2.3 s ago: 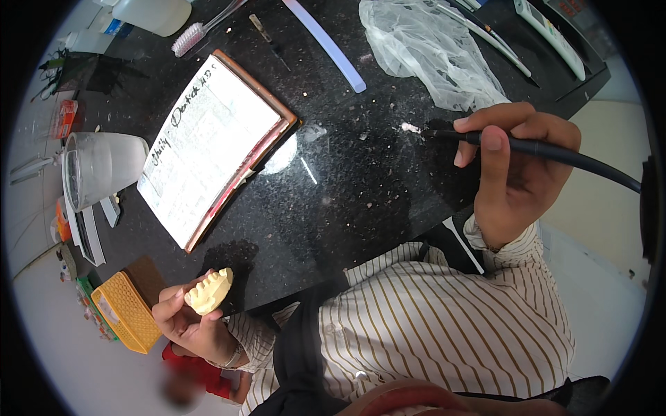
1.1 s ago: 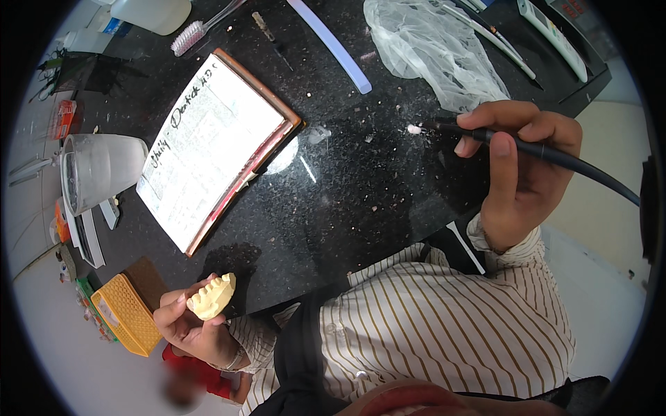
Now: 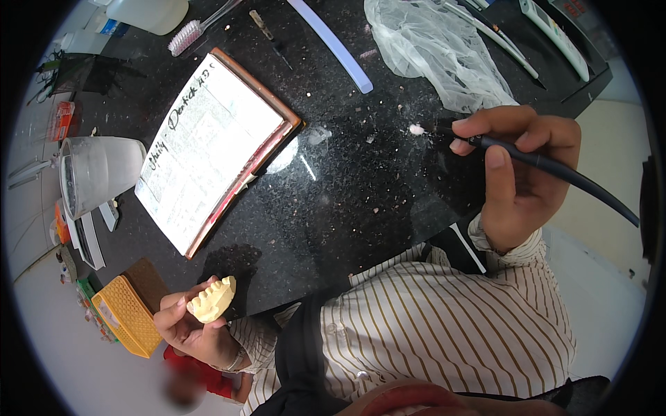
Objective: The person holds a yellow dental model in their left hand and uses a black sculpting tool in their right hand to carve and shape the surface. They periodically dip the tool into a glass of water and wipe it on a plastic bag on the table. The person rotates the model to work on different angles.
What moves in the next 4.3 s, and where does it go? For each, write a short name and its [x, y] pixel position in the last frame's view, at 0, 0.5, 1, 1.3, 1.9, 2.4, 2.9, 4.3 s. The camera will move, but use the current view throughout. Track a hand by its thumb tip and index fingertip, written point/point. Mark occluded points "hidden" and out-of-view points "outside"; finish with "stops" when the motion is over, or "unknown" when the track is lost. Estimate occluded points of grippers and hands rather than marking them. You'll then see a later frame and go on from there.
yellow dental model: [213, 301] [212, 299] [209, 299] [211, 298] [208, 270] [217, 267] [217, 275] [206, 265]
black sculpting brush tool: [538, 162] [537, 184] [536, 168] [544, 170] [536, 120] hidden hidden [558, 66]
left hand: [221, 323]/[174, 302] [220, 324]/[174, 301] [217, 322]/[173, 301] [220, 322]/[175, 300] [218, 285]/[186, 271] [229, 280]/[203, 262] [231, 285]/[204, 266] [209, 278]/[186, 264]
right hand: [498, 142]/[529, 133] [483, 164]/[516, 149] [496, 147]/[529, 137] [501, 142]/[533, 136] [490, 100]/[510, 100] unknown

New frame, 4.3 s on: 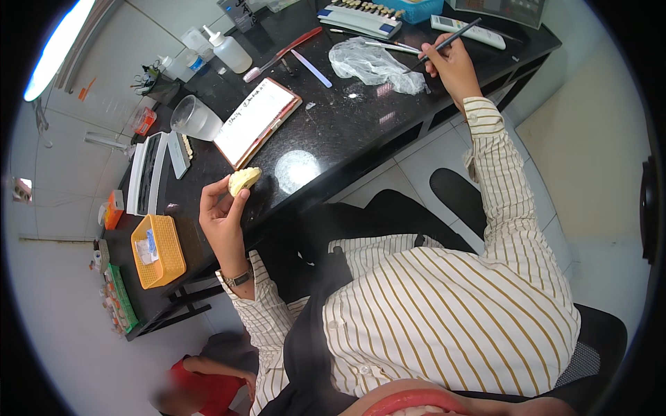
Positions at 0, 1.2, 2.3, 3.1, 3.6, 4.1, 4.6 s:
yellow dental model: [245, 181] [234, 203] [239, 212] [238, 212] [239, 212] [243, 201] [242, 198]
black sculpting brush tool: [447, 42] [440, 47] [394, 58] [390, 54] [390, 54] [394, 49] [394, 48]
left hand: [244, 189]/[232, 180] [232, 212]/[215, 204] [242, 221]/[213, 213] [240, 220]/[213, 213] [241, 222]/[215, 212] [248, 212]/[218, 203] [244, 210]/[221, 198]
right hand: [426, 45]/[435, 48] [423, 54]/[429, 51] [381, 73]/[383, 47] stops

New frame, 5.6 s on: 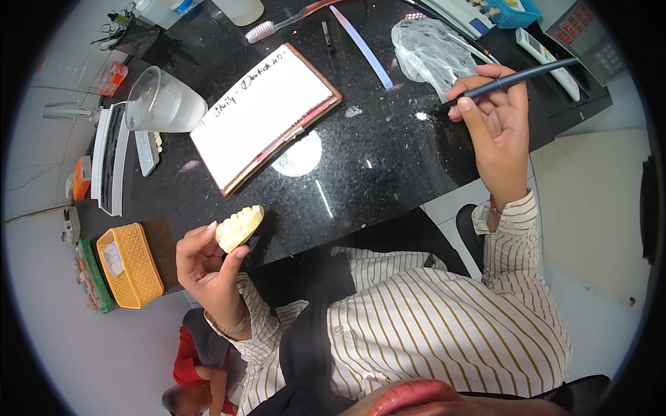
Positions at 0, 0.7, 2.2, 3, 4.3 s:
yellow dental model: [239, 228] [242, 235] [268, 231] [247, 216] [245, 218]
black sculpting brush tool: [507, 81] [508, 85] [310, 169] [271, 258] [262, 256]
left hand: [247, 247]/[210, 230] [249, 253]/[208, 238] [272, 253]/[241, 227] [258, 241]/[217, 229] [258, 240]/[217, 231]
right hand: [465, 101]/[478, 70] [469, 102]/[481, 73] [312, 174]/[306, 130] [267, 278]/[284, 252] [259, 279]/[271, 252]

